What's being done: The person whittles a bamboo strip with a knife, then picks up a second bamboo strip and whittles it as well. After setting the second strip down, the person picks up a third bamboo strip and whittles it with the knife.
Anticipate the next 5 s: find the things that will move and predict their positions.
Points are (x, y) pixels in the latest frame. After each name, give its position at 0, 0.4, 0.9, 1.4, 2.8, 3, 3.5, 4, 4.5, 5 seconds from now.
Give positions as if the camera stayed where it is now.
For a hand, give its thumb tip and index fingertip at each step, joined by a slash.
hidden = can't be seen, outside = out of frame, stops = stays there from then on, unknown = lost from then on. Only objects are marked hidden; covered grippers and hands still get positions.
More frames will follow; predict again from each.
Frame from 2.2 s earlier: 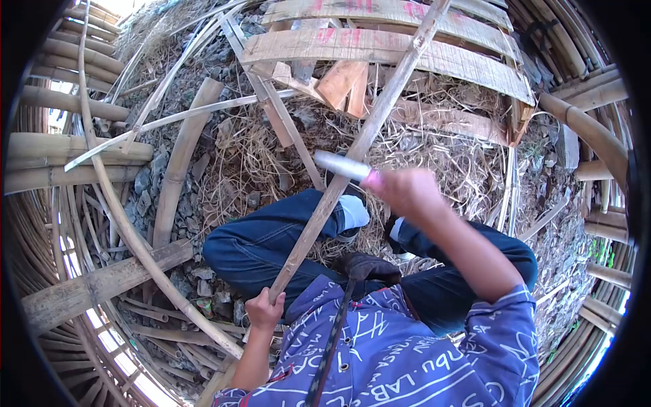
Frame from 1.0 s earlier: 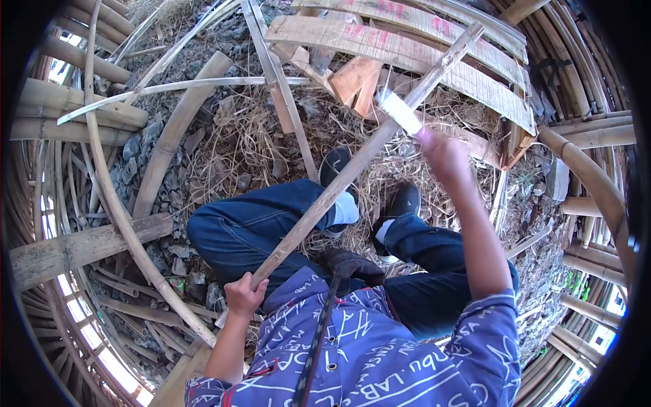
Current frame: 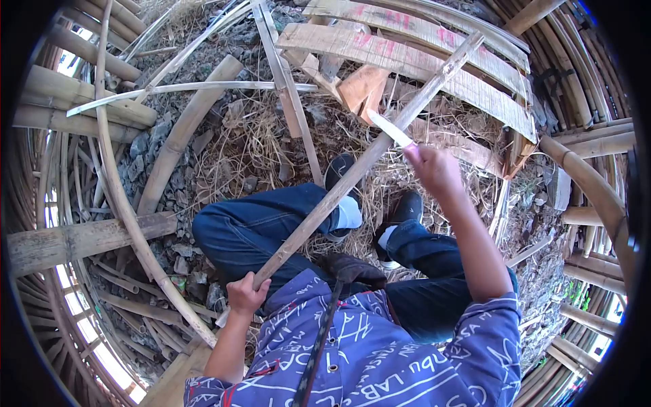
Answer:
knife with pink handle: (403, 139) (420, 119) (436, 109) (455, 117) (323, 221) (324, 221) (392, 174) (337, 225) (306, 241) (387, 171)
flat bamboo strip: (366, 160) (364, 159) (364, 158) (370, 171) (335, 194) (332, 196) (329, 202) (333, 194) stops
left hand: (269, 274)/(253, 280) (270, 275)/(254, 282) (268, 276)/(252, 282) (269, 275)/(252, 281) (270, 272)/(252, 280) (269, 272)/(252, 280) (268, 273)/(252, 279) (269, 274)/(255, 279) (284, 273)/(268, 278) (282, 275)/(266, 283)
right hand: (406, 147)/(419, 155) (423, 128)/(430, 145) (434, 119)/(449, 134) (455, 124)/(461, 139) (325, 229)/(349, 225) (327, 229)/(350, 225) (394, 185)/(404, 191) (339, 234)/(353, 236) (309, 253)/(329, 253) (389, 184)/(400, 192)

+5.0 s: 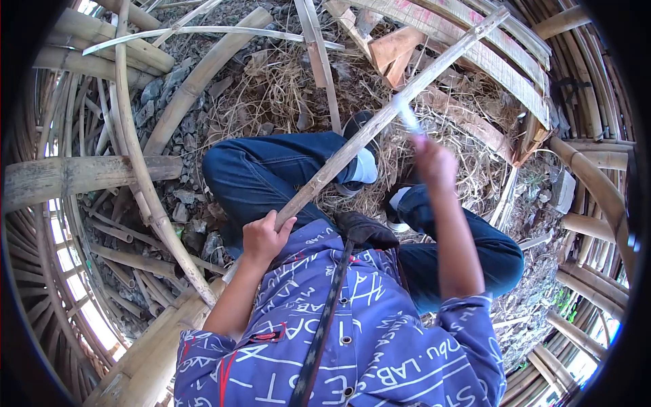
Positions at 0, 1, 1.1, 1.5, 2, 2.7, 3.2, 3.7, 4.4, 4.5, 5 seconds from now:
knife with pink handle: (412, 124) (328, 186) (333, 186) (344, 186) (373, 192) (328, 176) (339, 170) (426, 110) (388, 166) (385, 166) (395, 125)
flat bamboo strip: (363, 137) (350, 150) (349, 152) (348, 152) (353, 158) (352, 140) (345, 144) (341, 144) (347, 139) (351, 140) (358, 147)
left hand: (295, 215)/(276, 224) (298, 212)/(278, 220) (298, 211)/(278, 220) (298, 210)/(278, 219) (298, 213)/(278, 219) (295, 210)/(278, 218) (292, 209)/(277, 217) (288, 213)/(275, 221) (291, 213)/(286, 217) (297, 212)/(293, 215) (304, 218)/(303, 223)
right hand: (414, 136)/(421, 147) (331, 192)/(357, 189) (335, 191)/(360, 188) (345, 192)/(370, 188) (379, 187)/(398, 186) (330, 184)/(350, 189) (341, 175)/(365, 172) (424, 118)/(429, 125) (389, 166)/(383, 192) (382, 168)/(376, 194) (397, 136)/(402, 143)

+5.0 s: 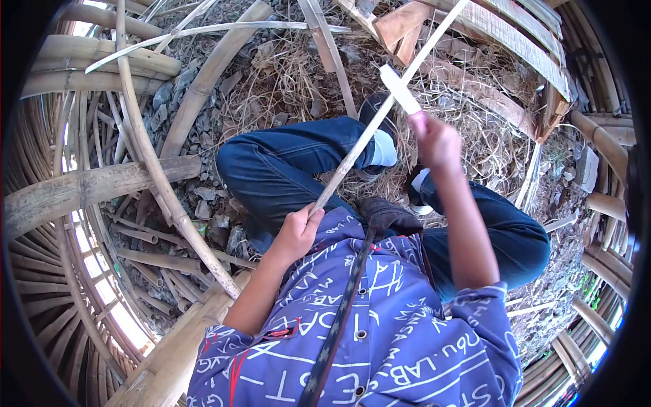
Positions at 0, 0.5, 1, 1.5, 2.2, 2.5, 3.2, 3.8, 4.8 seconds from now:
knife with pink handle: (409, 104) (418, 141) (491, 113) (549, 108) hidden hidden (415, 163) (438, 132) (449, 135)
flat bamboo strip: (371, 129) (366, 126) (382, 169) (408, 42) (564, 14) outside (403, 125) (410, 142) (406, 150)
left hand: (321, 207)/(321, 213) (311, 202)/(305, 224) (290, 211)/(271, 203) (268, 80)/outside (385, 115)/outside (322, 79)/outside (323, 171)/(293, 174) (327, 204)/(302, 207) (327, 202)/(303, 206)
right hand: (411, 115)/(418, 122) (417, 145)/(414, 168) (480, 140)/(509, 131) (520, 112)/(539, 131) unknown

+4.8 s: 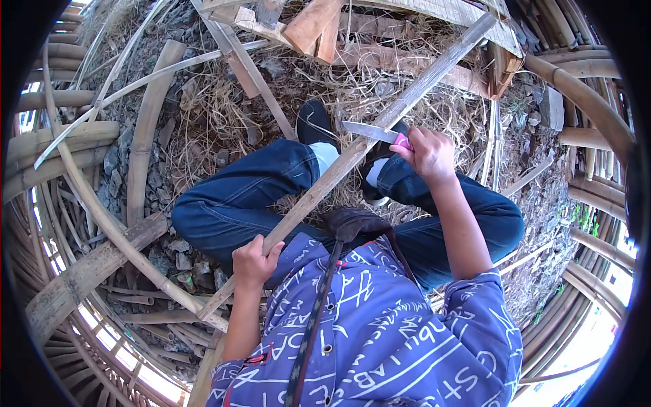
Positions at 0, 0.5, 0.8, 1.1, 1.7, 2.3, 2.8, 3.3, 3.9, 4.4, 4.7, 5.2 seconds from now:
knife with pink handle: (388, 136) (501, 107) (378, 133) (380, 135) (506, 103) (365, 145) (475, 116) (376, 131) (397, 115) (370, 124) (372, 125) (390, 122)
flat bamboo strip: (348, 161) (348, 146) (345, 148) (346, 153) (345, 154) (340, 160) (340, 155) (342, 146) (350, 137) (341, 141) (340, 147) (342, 152)
left hand: (283, 239)/(262, 249) (275, 241)/(257, 250) (277, 244)/(259, 251) (283, 246)/(262, 256) (278, 247)/(258, 256) (282, 247)/(260, 256) (278, 247)/(257, 257) (275, 249)/(262, 255) (278, 248)/(261, 256) (265, 247)/(262, 249) (265, 248)/(262, 250) (276, 244)/(258, 243)
right hand: (389, 145)/(416, 143) (502, 116)/(498, 122) (384, 141)/(402, 153) (383, 146)/(409, 150) (507, 111)/(509, 125) (368, 153)/(394, 159) (476, 121)/(473, 131) (380, 142)/(403, 151) (400, 123)/(421, 131) (374, 132)/(400, 132) (375, 132)/(403, 131) (390, 128)/(417, 128)

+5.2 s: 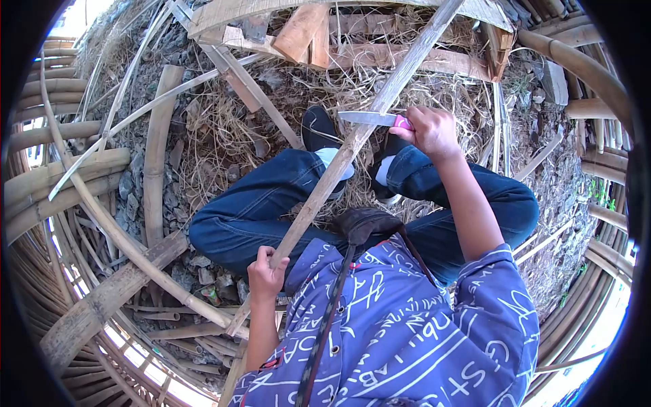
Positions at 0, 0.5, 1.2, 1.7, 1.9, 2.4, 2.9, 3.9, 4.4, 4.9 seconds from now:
knife with pink handle: (388, 120) (511, 78) (370, 127) (412, 88) (414, 94) (459, 77) (496, 144) (599, 120) (565, 110) (556, 121)
flat bamboo strip: (346, 156) (348, 146) (348, 155) (357, 152) (359, 147) (355, 146) (287, 199) outside outside outside
thin pale bamboo strip: (140, 111) (140, 111) (140, 111) (140, 111) (140, 111) (140, 111) (140, 111) (140, 111) (140, 111) (137, 132)
left hand: (290, 252)/(274, 252) (284, 250)/(268, 249) (289, 252)/(273, 242) (287, 254)/(274, 247) (288, 255)/(275, 249) (281, 266)/(265, 252) (214, 275)/(158, 227) (199, 67)/(149, 48) (179, 93)/(183, 96) (174, 95)/(179, 96)
right hand: (388, 127)/(416, 122) (510, 87)/(511, 98) (374, 137)/(406, 138) (418, 99)/(445, 116) (416, 102)/(440, 112) (465, 89)/(466, 92) (468, 179)/(516, 170) (569, 143)/(582, 128) (552, 107)/(564, 121) (542, 115)/(552, 130)

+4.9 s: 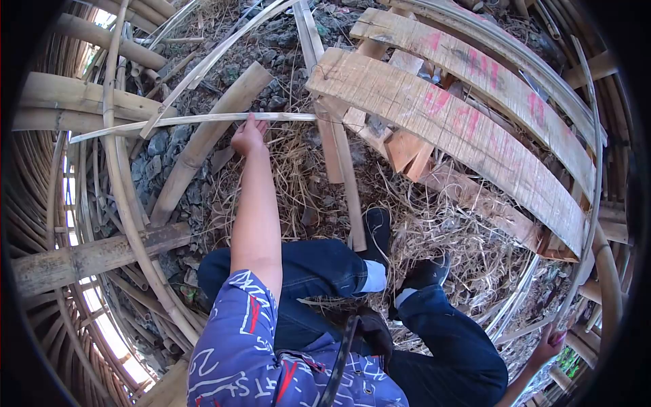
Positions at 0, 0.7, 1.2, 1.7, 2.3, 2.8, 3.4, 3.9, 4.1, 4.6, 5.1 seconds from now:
knife with pink handle: (558, 332) (557, 329) (557, 323) (559, 321) (572, 326) (574, 358) (571, 348) (559, 337) (558, 343) outside (408, 381)
flat bamboo strip: (598, 183) (601, 192) (603, 194) (607, 219) (594, 302) hidden hidden hidden hidden hidden hidden
flat bamboo strip: (321, 97) (346, 123) (340, 37) (321, 138) (252, 233) (261, 246) (249, 238) (118, 272) (159, 247) (370, 275) (368, 284)
thin pale bamboo strip: (193, 119) (208, 126) stops
narrow grey-brown bamboo strip: (339, 132) (379, 157) (370, 137) (287, 69) stops
left hand: (250, 109)/(255, 112) (353, 155)/(342, 158) (382, 147)/(383, 156) (327, 175)/(332, 189) (245, 351)/(240, 352) (250, 381)/(246, 377) (235, 391)/(229, 390) (219, 385)/(217, 387) (214, 375)/(210, 374) (268, 370)/(258, 362) (274, 359)/(266, 353)
right hand: (552, 321)/(550, 338) (550, 319)/(548, 335) (549, 318)/(548, 327) (550, 315)/(549, 322) (560, 324)/(560, 330) (565, 350)/(561, 352) (559, 343)/(555, 346) (545, 333)/(544, 336) (541, 340)/(541, 342) outside (400, 399)/(402, 390)

